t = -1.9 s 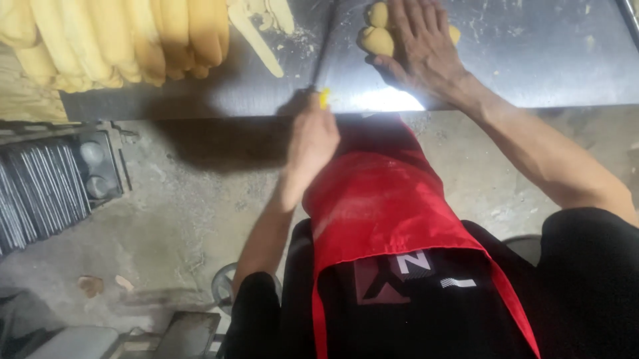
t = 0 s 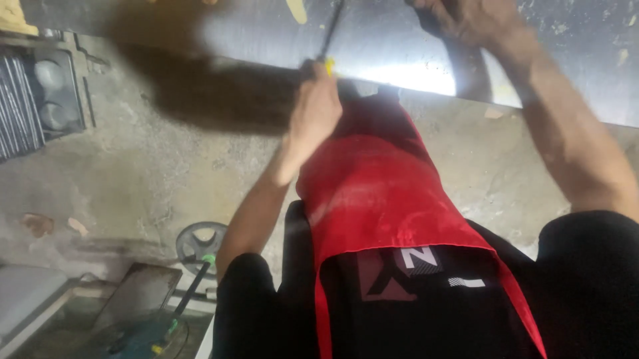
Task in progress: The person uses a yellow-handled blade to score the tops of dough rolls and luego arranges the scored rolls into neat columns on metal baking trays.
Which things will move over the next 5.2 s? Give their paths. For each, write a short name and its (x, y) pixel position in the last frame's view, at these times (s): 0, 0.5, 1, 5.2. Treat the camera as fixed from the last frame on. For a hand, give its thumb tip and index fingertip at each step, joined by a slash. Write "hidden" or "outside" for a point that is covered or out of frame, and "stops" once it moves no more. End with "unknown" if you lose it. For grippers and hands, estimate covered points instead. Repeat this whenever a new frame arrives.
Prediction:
yellow-handled knife: (329, 52) (325, 58) (329, 54) (314, 80)
left hand: (331, 84)/(321, 74) (324, 87)/(318, 90) (328, 87)/(317, 83) (310, 114)/(305, 111)

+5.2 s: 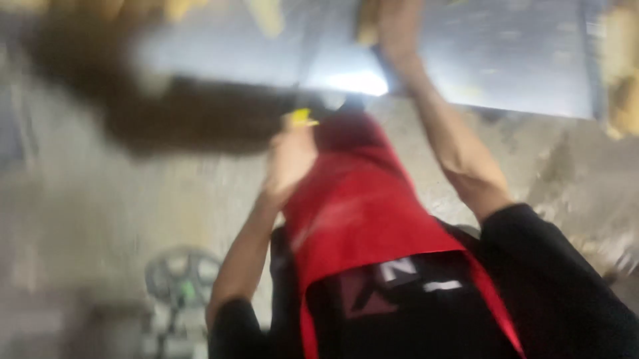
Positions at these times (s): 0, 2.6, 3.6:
yellow-handled knife: (303, 98) (327, 84) (328, 55)
left hand: (302, 133)/(296, 129) (332, 118)/(326, 121) (334, 92)/(324, 81)

